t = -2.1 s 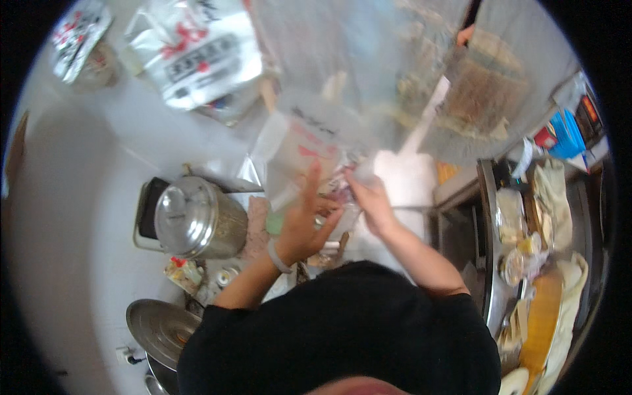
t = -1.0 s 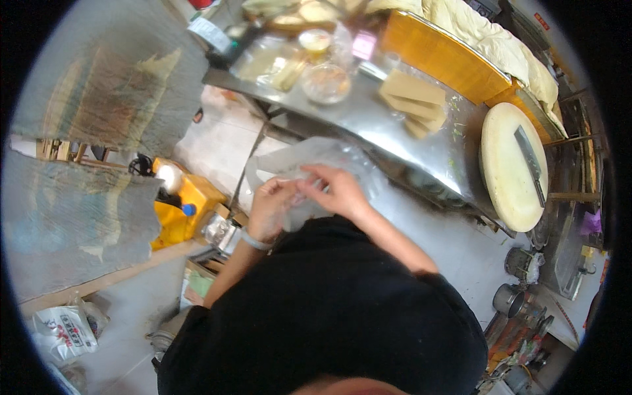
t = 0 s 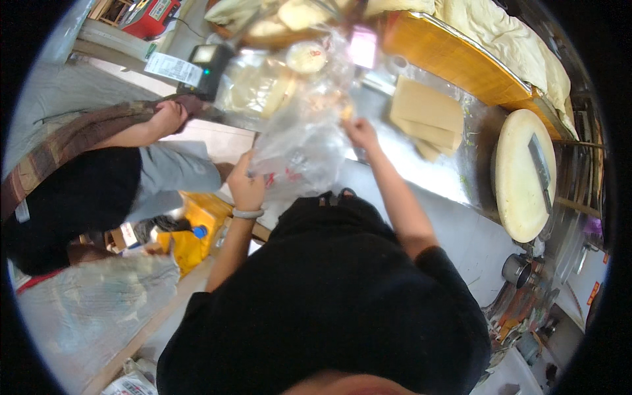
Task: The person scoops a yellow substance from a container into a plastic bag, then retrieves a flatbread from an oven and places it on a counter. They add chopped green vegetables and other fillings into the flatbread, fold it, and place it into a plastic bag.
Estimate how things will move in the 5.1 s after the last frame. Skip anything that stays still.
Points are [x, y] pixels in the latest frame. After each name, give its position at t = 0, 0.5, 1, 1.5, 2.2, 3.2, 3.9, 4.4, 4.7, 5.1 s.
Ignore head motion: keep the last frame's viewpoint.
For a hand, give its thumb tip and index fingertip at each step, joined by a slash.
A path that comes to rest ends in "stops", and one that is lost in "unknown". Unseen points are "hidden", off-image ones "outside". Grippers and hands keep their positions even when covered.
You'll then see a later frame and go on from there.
translucent carrier bag with red print: [299, 148] [299, 130] [329, 123] [333, 118] [359, 111] [331, 116] [337, 107] [337, 101] [343, 96] [338, 104]
round lidded plastic food bowl: [326, 104] [379, 142] [371, 118] [354, 119] stops
sealed cup of yellow drink: [306, 57] [306, 57] [306, 57] [306, 57] [306, 57] [342, 70] [317, 117] stops
wrapped drinking straw: hidden hidden hidden hidden hidden hidden [333, 43] [350, 48] [330, 100] hidden
left hand: [260, 168]/[256, 151] [271, 135]/[261, 118] [322, 137]/[314, 128] [314, 123]/[313, 120] [331, 77]/[337, 66] [284, 90]/[291, 84] [303, 83]/[304, 69] [286, 79]/[286, 67] [303, 72]/[302, 56] [243, 138]/[236, 127]
right hand: [346, 126]/[350, 131] [406, 162]/[410, 167] [398, 134]/[399, 135] [373, 141]/[378, 137] [423, 98]/[423, 91] [337, 86]/[351, 39] [340, 42]/[350, 47] [363, 48]/[353, 45] [340, 112]/[338, 100] [320, 166]/[332, 166]

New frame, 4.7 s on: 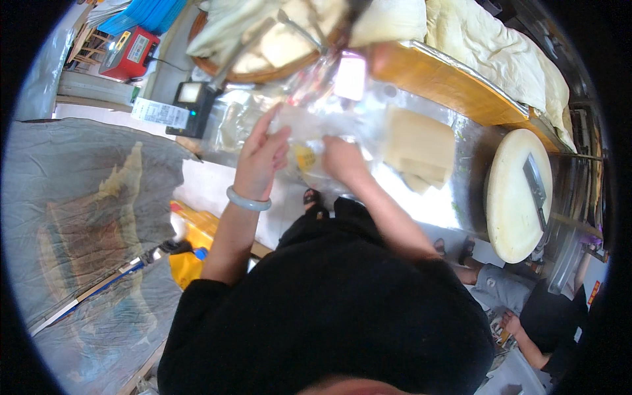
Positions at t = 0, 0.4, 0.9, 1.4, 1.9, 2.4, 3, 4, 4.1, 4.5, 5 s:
translucent carrier bag with red print: [331, 138] [326, 146] [326, 146] [326, 146] [326, 146] [326, 146] [326, 146] [326, 146] [326, 146] [331, 152] [336, 152]
white plastic spoon: hidden hidden hidden hidden hidden hidden hidden [364, 251] [370, 234] [387, 169] [344, 164]
left hand: [284, 133]/[284, 109] [233, 200]/[225, 188] outside outside outside outside unknown
right hand: [328, 155]/[326, 140] [307, 227]/[318, 226] [264, 310]/[264, 307] [257, 372]/[253, 375] [248, 370]/[248, 370] [246, 363]/[240, 359] [246, 370]/[247, 367] [352, 248]/[352, 240] [360, 194]/[360, 184] [406, 181]/[408, 176] [363, 129]/[358, 120]

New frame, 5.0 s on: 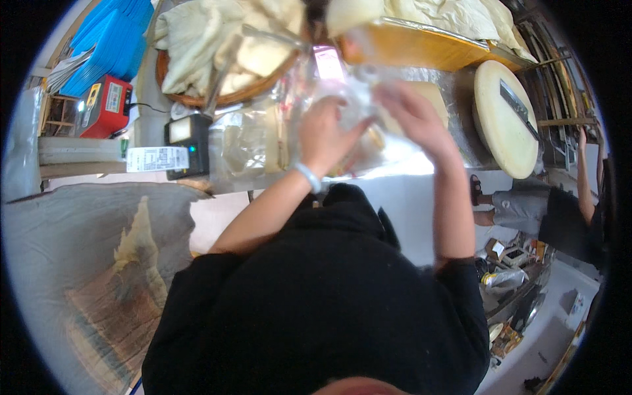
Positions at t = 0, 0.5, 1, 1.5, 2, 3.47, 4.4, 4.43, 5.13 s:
translucent carrier bag with red print: [354, 133] [336, 145] [337, 135] [337, 150] [345, 143] [354, 136] [345, 133] stops
white plastic spoon: [359, 145] [324, 155] [339, 143] hidden hidden hidden hidden hidden hidden
wrapped disposable chopsticks: hidden hidden hidden [299, 77] [299, 92] [347, 116] hidden hidden hidden
metal tongs with dark handle: [221, 77] [221, 77] [221, 77] [221, 77] [221, 77] [221, 77] [207, 133] [211, 145] [248, 248]
gray cloth curtain: [104, 272] [104, 272] [104, 272] [104, 272] [104, 272] [104, 272] [104, 272] [104, 272] [154, 292]
left hand: [356, 116]/[347, 112] [291, 130]/[298, 123] [295, 122]/[303, 110] [311, 96]/[300, 95] [284, 102]/[283, 103] [306, 107]/[310, 119] [232, 182]/[222, 176] [243, 197]/[232, 192] [272, 259]/[260, 259]
right hand: [388, 99]/[379, 93] [340, 163]/[343, 152] [357, 144]/[355, 140] [355, 149]/[346, 140] [411, 123]/[432, 108] [436, 113]/[424, 117] [369, 144]/[359, 133] [340, 162]/[328, 139] [149, 270]/[131, 250]

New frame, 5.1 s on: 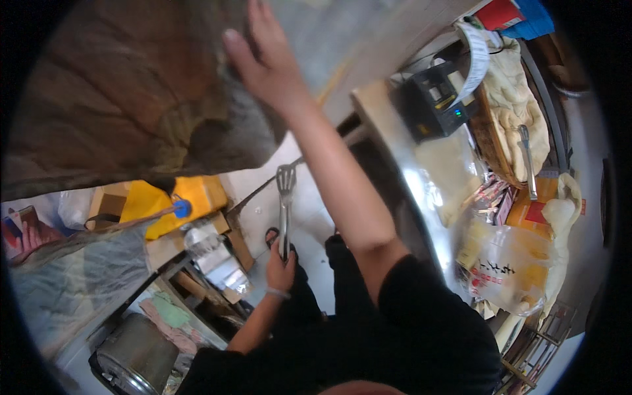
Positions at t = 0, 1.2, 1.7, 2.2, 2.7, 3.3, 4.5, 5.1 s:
metal tongs with dark handle: [285, 212] [341, 202] [359, 184] [403, 200] [400, 200] [395, 200] [445, 358] [458, 311]
metal-framed oven door: hidden [414, 151] [367, 159] [367, 159] [367, 159] [367, 159] hidden hidden
round golden flatbread: hidden hidden hidden hidden hidden [396, 177] [505, 357] [520, 311]
left hand: [293, 253]/[279, 237] [315, 222]/[319, 200] [337, 209]/[335, 186] [347, 218]/[349, 196] [335, 215]/[336, 197] [325, 205]/[323, 196] [476, 316]/[482, 312] [509, 278]/[510, 276]
right hand: [228, 61]/[267, 13] [424, 183]/[421, 181] [392, 207]/[394, 202] [397, 195]/[402, 196] [417, 165]/[423, 160] [393, 215]/[398, 214] [449, 371]/[438, 373] [475, 328]/[467, 332]

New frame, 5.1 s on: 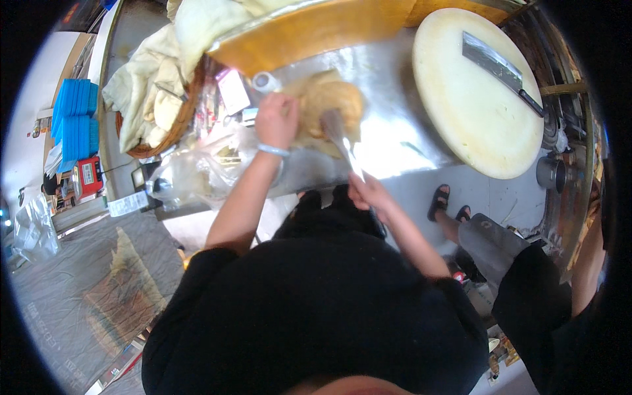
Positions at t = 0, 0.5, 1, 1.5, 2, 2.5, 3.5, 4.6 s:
metal tongs with dark handle: [351, 163] [346, 144] [147, 129] stops
round golden flatbread: [331, 107] [254, 132] [254, 132] [254, 132] [329, 110] [393, 98] [353, 138] [338, 129]
brown paper bag: [318, 104] [265, 114] [265, 114] [309, 102] [307, 103] [397, 94] [348, 136] [335, 115]
small clear plastic bag: hidden hidden hidden hidden [343, 145] [333, 118] [328, 113] [344, 123]
left hand: [297, 103]/[292, 103] [287, 169]/[283, 152] [260, 220]/[258, 205] [293, 115]/[281, 114] [288, 111]/[290, 116] [314, 130]/[301, 119] [307, 124]/[306, 125] [305, 150]/[314, 149]
right hand: [352, 174]/[352, 186] [330, 198]/[325, 157] [149, 118]/[160, 87] [312, 86]/[327, 71] [306, 87]/[311, 82] [398, 85]/[388, 79] [355, 106]/[352, 100] [385, 126]/[387, 132]

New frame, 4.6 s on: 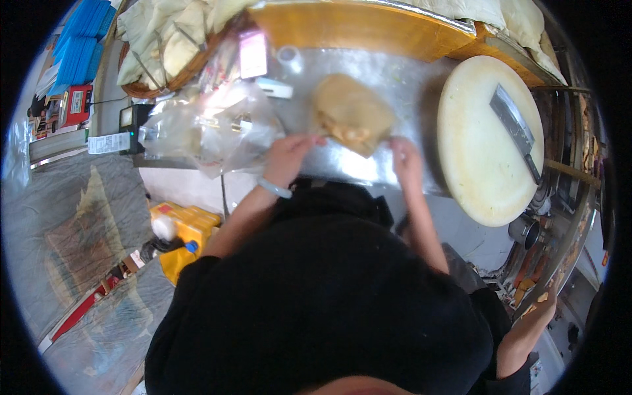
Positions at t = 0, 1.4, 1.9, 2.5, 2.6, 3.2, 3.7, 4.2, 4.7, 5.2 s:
translucent carrier bag with red print: [227, 128] [227, 128] [227, 128] [227, 128] [227, 128] [227, 128] [227, 128] [227, 128] [235, 135] [198, 119]
round golden flatbread: [351, 128] [328, 143] [331, 138] hidden hidden hidden hidden hidden hidden hidden
brown paper bag: [353, 114] [330, 152] [331, 153] [336, 145] [340, 144] [328, 145] [331, 153] [348, 150] [162, 140] [230, 145]
small clear plastic bag: [353, 120] [331, 155] [330, 155] [339, 149] [343, 149] [333, 152] [330, 160] [352, 153] [171, 141] [249, 145]
left hand: [312, 139]/[321, 140] [304, 157]/[309, 160] [313, 180]/[314, 179] [332, 173]/[334, 164] [326, 162]/[323, 153] [331, 170]/[336, 170] [302, 163]/[311, 130] [329, 167]/[317, 131] [135, 167]/[150, 135] [198, 151]/[220, 137]
right hand: [395, 139]/[393, 145] [339, 179]/[341, 150] [349, 148]/[349, 140] [344, 151]/[325, 142] [349, 154]/[334, 151] [349, 155]/[337, 151] [360, 178]/[363, 136] [376, 150]/[366, 136] [239, 140]/[251, 120] [268, 148]/[261, 145]

